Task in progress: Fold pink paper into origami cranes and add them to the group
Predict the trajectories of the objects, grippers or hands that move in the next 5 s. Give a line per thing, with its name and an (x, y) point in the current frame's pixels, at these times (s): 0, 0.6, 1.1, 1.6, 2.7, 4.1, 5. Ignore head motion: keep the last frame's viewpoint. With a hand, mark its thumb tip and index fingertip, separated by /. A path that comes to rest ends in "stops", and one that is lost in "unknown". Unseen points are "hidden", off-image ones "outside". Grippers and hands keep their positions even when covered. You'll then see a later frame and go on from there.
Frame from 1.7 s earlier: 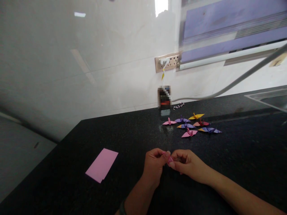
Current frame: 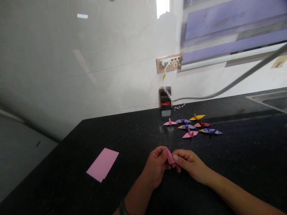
partly folded pink origami paper: (170, 156) (172, 152) (171, 150) (172, 153) (172, 151) (173, 154) (178, 161)
left hand: (167, 149)/(170, 156) (169, 151)/(168, 151) (172, 156)/(176, 153) (171, 156)/(174, 155) (170, 155)/(175, 154) (177, 159)/(177, 160) (181, 165)/(180, 172)
right hand: (173, 158)/(173, 166) (175, 155)/(177, 161) (177, 156)/(174, 157) (178, 158)/(174, 157) (177, 156)/(172, 154) (176, 156)/(178, 163) (175, 155)/(178, 164)

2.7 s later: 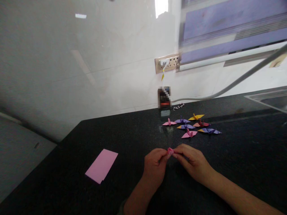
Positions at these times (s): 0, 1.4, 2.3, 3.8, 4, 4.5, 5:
partly folded pink origami paper: (170, 152) (172, 154) (176, 161) (170, 154) (170, 154) (170, 153) (171, 151)
left hand: (169, 156)/(173, 155) (176, 159)/(176, 160) (180, 165)/(179, 173) (170, 153)/(173, 155) (169, 152)/(172, 156) (170, 152)/(173, 151) (174, 156)/(168, 154)
right hand: (176, 156)/(171, 155) (175, 156)/(176, 163) (174, 155)/(177, 164) (173, 160)/(174, 165) (174, 159)/(174, 165) (173, 156)/(174, 162) (174, 154)/(175, 156)

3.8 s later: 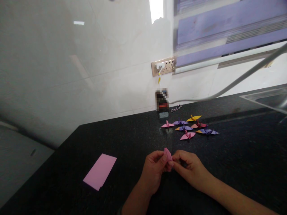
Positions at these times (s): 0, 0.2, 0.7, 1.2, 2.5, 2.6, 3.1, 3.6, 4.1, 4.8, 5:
left hand: (168, 156)/(171, 158) (167, 155)/(171, 159) (168, 156)/(171, 154) (172, 159)/(166, 158) (173, 160)/(170, 160) (174, 161)/(171, 161) (175, 165)/(172, 163) (174, 162)/(171, 161) (172, 160)/(169, 159) (172, 161)/(173, 156) (170, 159)/(172, 159)
right hand: (171, 163)/(173, 168) (172, 162)/(172, 169) (172, 159)/(172, 165) (172, 157)/(173, 159) (173, 159)/(172, 161) (174, 161)/(171, 161) (176, 166)/(176, 167) (174, 161)/(174, 161) (174, 158)/(171, 159) (173, 159)/(170, 159) (172, 159)/(171, 160)

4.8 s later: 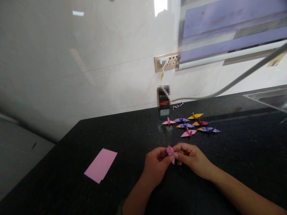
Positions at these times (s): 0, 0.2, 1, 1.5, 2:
left hand: (173, 157)/(174, 152) (171, 155)/(173, 155) (171, 155)/(173, 160) (170, 152)/(168, 148) (173, 154)/(173, 152)

